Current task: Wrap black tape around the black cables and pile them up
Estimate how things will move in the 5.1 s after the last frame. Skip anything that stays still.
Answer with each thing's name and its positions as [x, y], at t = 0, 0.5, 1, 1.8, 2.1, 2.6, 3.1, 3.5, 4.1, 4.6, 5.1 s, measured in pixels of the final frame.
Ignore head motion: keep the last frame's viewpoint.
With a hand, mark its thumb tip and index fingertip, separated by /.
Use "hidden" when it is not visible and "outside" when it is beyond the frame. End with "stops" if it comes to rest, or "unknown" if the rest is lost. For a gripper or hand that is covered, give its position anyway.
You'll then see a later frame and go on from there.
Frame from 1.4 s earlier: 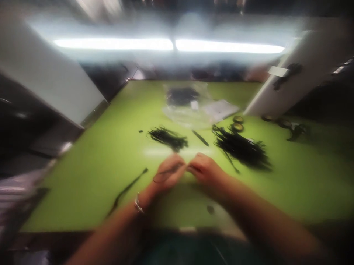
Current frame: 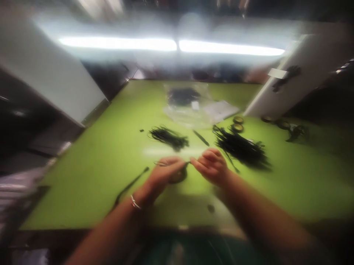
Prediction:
black tape roll: [178, 174] [178, 174] [178, 174] [176, 179] [175, 178] [182, 161] [179, 162] [177, 163] [174, 164] [177, 173] [178, 175]
left hand: [185, 160]/[186, 167] [185, 168]/[189, 166] [186, 161]/[188, 166] [189, 167]/[187, 166] [186, 162]/[183, 167] [188, 167]/[190, 156] [187, 164]/[186, 164] [186, 161]/[183, 164] [187, 166]/[186, 166] [185, 161]/[187, 154] [184, 166]/[190, 159]
right hand: [195, 163]/[189, 164] [189, 167]/[191, 170] [197, 159]/[193, 158] [194, 162]/[194, 167] [193, 162]/[193, 168] [190, 166]/[189, 169] [196, 158]/[195, 162] [192, 160]/[192, 164] [190, 166]/[192, 171] [197, 159]/[192, 159] [189, 166]/[190, 174]

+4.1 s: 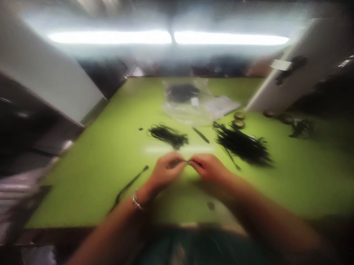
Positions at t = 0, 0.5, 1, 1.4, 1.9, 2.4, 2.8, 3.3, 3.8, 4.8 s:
black tape roll: [174, 163] [176, 172] [177, 174] [177, 175] [174, 164] hidden hidden hidden hidden [179, 170]
left hand: [186, 164]/[186, 165] [184, 159]/[186, 152] [183, 164]/[190, 157] [185, 167]/[186, 149] [183, 163]/[187, 152] [186, 166]/[183, 144] [184, 162]/[187, 151] [187, 166]/[185, 144] [184, 163]/[183, 145] [186, 165]/[189, 152]
right hand: [189, 164]/[191, 169] [196, 157]/[191, 157] [189, 164]/[190, 172] [196, 159]/[193, 161] [188, 164]/[190, 165] [196, 159]/[195, 164] [190, 161]/[193, 165] [191, 162]/[191, 167] [191, 162]/[194, 169] [197, 160]/[193, 158]

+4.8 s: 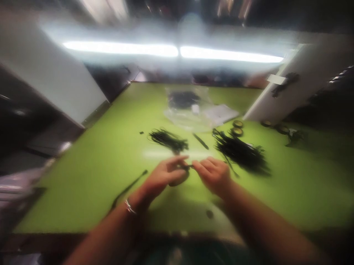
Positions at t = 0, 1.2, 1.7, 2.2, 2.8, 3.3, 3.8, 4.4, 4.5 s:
black tape roll: [179, 176] [183, 188] [197, 215] hidden hidden hidden hidden hidden hidden
thin black cable: [191, 166] [192, 182] hidden hidden [235, 151] hidden hidden hidden hidden
thin black cable: hidden hidden hidden hidden hidden [184, 142] [184, 123] [188, 153] [189, 156]
left hand: [187, 171]/[189, 157] [191, 186]/[193, 186] [210, 231]/[212, 233] outside [206, 185]/[203, 189] [194, 171]/[192, 175] [194, 172]/[191, 176] [195, 173]/[192, 176] [193, 170]/[191, 173]
right hand: [197, 166]/[193, 164] [193, 179]/[198, 188] [210, 231]/[216, 237] outside/[224, 255] [228, 154]/[230, 143] [188, 142]/[184, 142] [185, 130]/[186, 131] [196, 149]/[194, 149] [203, 146]/[200, 147]

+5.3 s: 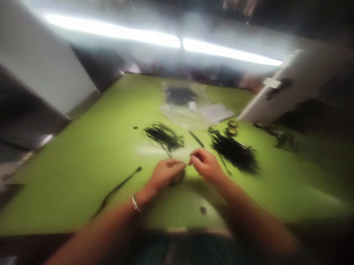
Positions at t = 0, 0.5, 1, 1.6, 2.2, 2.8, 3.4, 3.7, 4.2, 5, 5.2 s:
black tape roll: [178, 177] [177, 168] [180, 165] [176, 182] [172, 175] [174, 176] stops
thin black cable: [185, 151] [184, 155] [187, 153] [187, 152] [183, 145] [163, 155] [164, 156] [164, 154] [167, 154] [167, 153] [167, 157]
left hand: [187, 164]/[185, 169] [184, 168]/[182, 151] [188, 169]/[186, 154] [188, 166]/[187, 173] [182, 159]/[180, 165] [183, 163]/[178, 171] [184, 161]/[183, 173] [181, 159]/[181, 171] [184, 159]/[182, 173] [186, 164]/[184, 168] [186, 164]/[182, 168]
right hand: [192, 159]/[192, 161] [186, 167]/[191, 172] [189, 162]/[192, 167] [190, 163]/[191, 167] [191, 159]/[190, 163] [187, 169]/[190, 175] [190, 168]/[195, 175] [189, 165]/[186, 163] [188, 165]/[186, 167] [195, 160]/[193, 163] [191, 163]/[191, 168]

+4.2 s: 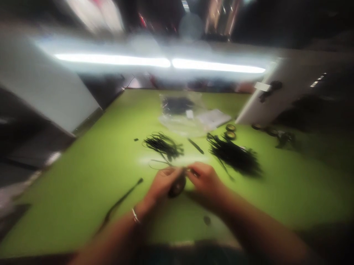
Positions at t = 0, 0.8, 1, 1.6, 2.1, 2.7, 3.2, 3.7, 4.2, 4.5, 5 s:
thin black cable: [166, 163] [167, 162] [166, 167] [166, 168] [166, 164] [167, 167] [168, 167] [166, 165] [170, 166] [167, 168] [168, 172]
right hand: [187, 173]/[186, 175] [194, 167]/[193, 171] [191, 171]/[191, 176] [190, 171]/[191, 178] [194, 165]/[191, 166] [188, 171]/[186, 176] [186, 178]/[179, 177] [187, 171]/[188, 176] [189, 175]/[187, 181] [188, 176]/[185, 179] [188, 173]/[189, 180]

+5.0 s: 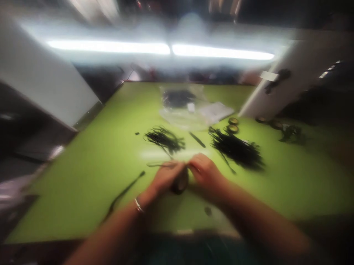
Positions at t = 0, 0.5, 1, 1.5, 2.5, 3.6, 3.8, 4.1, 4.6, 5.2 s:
thin black cable: [169, 165] [168, 166] [169, 169] [170, 165] [174, 169] [177, 170] [180, 170] [180, 168] [177, 166] [185, 164]
left hand: [186, 162]/[184, 171] [186, 165]/[183, 172] [188, 164]/[188, 172] [188, 169]/[187, 175] [188, 169]/[189, 166] [185, 168]/[186, 170] [189, 174]/[189, 170] [188, 170]/[189, 170] [184, 165]/[184, 170] [187, 169]/[190, 168]
right hand: [190, 166]/[191, 173] [190, 167]/[186, 171] [190, 166]/[190, 174] [192, 164]/[191, 173] [189, 167]/[193, 173] [190, 167]/[191, 172] [192, 166]/[194, 171] [195, 164]/[194, 170] [191, 165]/[192, 170] [198, 161]/[196, 165]

